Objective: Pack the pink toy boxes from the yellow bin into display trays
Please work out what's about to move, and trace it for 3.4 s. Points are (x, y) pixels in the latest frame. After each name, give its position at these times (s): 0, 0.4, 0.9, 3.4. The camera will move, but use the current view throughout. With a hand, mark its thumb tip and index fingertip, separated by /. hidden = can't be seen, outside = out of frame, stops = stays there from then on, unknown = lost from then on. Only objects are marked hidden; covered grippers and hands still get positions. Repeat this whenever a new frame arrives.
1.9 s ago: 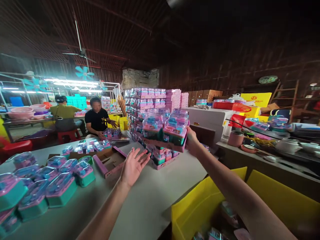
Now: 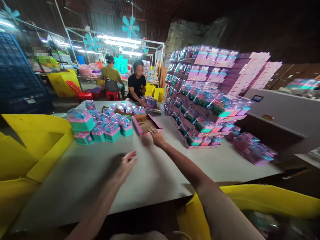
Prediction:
pink-edged cardboard display tray: (146, 124) (147, 141) (144, 186) (128, 185)
left hand: (137, 159)/(136, 154) (122, 156)/(119, 154) (129, 171)/(125, 165) (176, 168)/(171, 155)
right hand: (155, 139)/(149, 133) (147, 155)/(142, 155) (157, 173)/(162, 163) outside/(309, 238)

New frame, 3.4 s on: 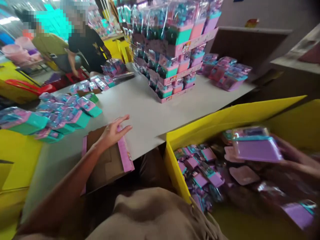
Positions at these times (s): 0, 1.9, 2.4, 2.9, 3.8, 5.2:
pink-edged cardboard display tray: (106, 159) (106, 159) (106, 159) (106, 159) (106, 159) (117, 158)
purple toy box with clear lid: (255, 145) (108, 132) (105, 134) stops
purple toy box with clear lid: hidden hidden hidden (222, 162) (92, 164) (72, 139)
left hand: (133, 129)/(131, 118) (110, 139)/(101, 127) unknown
right hand: (260, 157)/(259, 136) (116, 142)/(117, 135) (207, 168)/(213, 164) (226, 162)/(229, 156) (111, 164)/(89, 142) (73, 143)/(70, 122)

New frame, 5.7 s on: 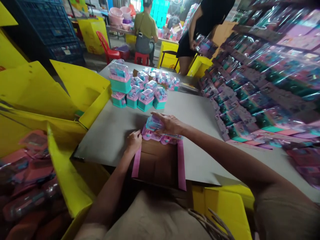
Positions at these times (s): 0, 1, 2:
pink-edged cardboard display tray: (159, 159) (165, 157) (168, 157)
left hand: (139, 134)/(142, 131) (159, 131)/(162, 118) (187, 164)/(181, 164)
right hand: (156, 133)/(150, 112) (171, 137)/(168, 118) (184, 144)/(182, 137)

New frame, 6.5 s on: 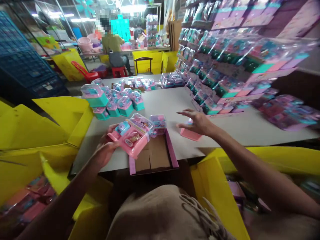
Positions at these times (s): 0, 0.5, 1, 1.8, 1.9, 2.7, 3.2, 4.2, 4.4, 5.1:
pink toy box with clear lid: (191, 131) (196, 128) (196, 128) (196, 128) (196, 128) (139, 142) stops
pink toy box with clear lid: (131, 135) (166, 149) (166, 154) (162, 138) (162, 140) (161, 137) stops
teal toy box with pink rim and clear lid: (138, 101) (138, 101) (138, 101) (138, 101) (138, 101) (138, 101) (138, 101) (138, 101) (138, 101) (144, 115)
left hand: (120, 139)/(123, 125) (156, 162)/(146, 140) (154, 167)/(144, 151) (159, 148)/(152, 138) (159, 148)/(152, 137) (130, 153)/(133, 153) (130, 147)/(123, 133) (123, 144)/(116, 138) (117, 144)/(106, 138) (125, 121)/(129, 111)
right hand: (177, 126)/(176, 114) (164, 153)/(155, 129) (164, 167)/(156, 137) (172, 147)/(168, 140) (175, 143)/(173, 134) (138, 148)/(132, 128) (143, 145)/(137, 125) (155, 117)/(154, 105) (143, 99)/(144, 90) (150, 110)/(149, 91)

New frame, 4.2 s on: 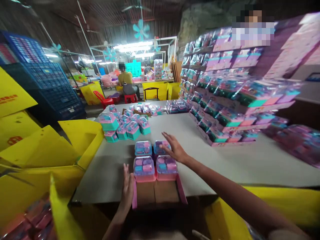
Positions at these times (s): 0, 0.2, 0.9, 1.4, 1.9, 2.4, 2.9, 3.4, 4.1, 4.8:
teal toy box with pink rim and clear lid: (145, 126) (145, 126) (149, 141) (159, 163) (169, 172) (168, 181) (169, 184) (171, 185) stops
teal toy box with pink rim and clear lid: (133, 131) (133, 131) (133, 131) (133, 131) (133, 131) (133, 131) (133, 131) (133, 131) (137, 129) (140, 164)
left hand: (128, 170)/(121, 162) (122, 169)/(112, 161) (132, 149)/(136, 138) (138, 165)/(155, 157) (151, 187)/(159, 171) (164, 203)/(155, 174) (166, 204)/(163, 188) (118, 135)/(117, 132) (127, 139)/(127, 137) (136, 180)/(133, 162)
right hand: (160, 144)/(159, 132) (149, 125)/(150, 117) (154, 140)/(154, 122) (181, 192)/(178, 171) (201, 177)/(185, 157) (176, 198)/(169, 164) (171, 189)/(161, 172) (159, 133)/(155, 126) (145, 132)/(137, 125) (142, 161)/(141, 132)

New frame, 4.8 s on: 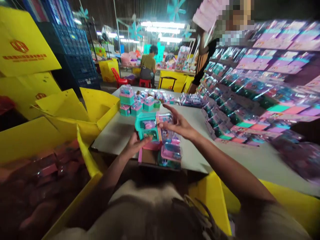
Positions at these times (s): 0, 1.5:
teal toy box with pink rim and clear lid: (154, 129) (151, 150)
left hand: (149, 137)/(147, 127) (153, 153)/(157, 141)
right hand: (161, 122)/(162, 103) (172, 157)/(167, 143)

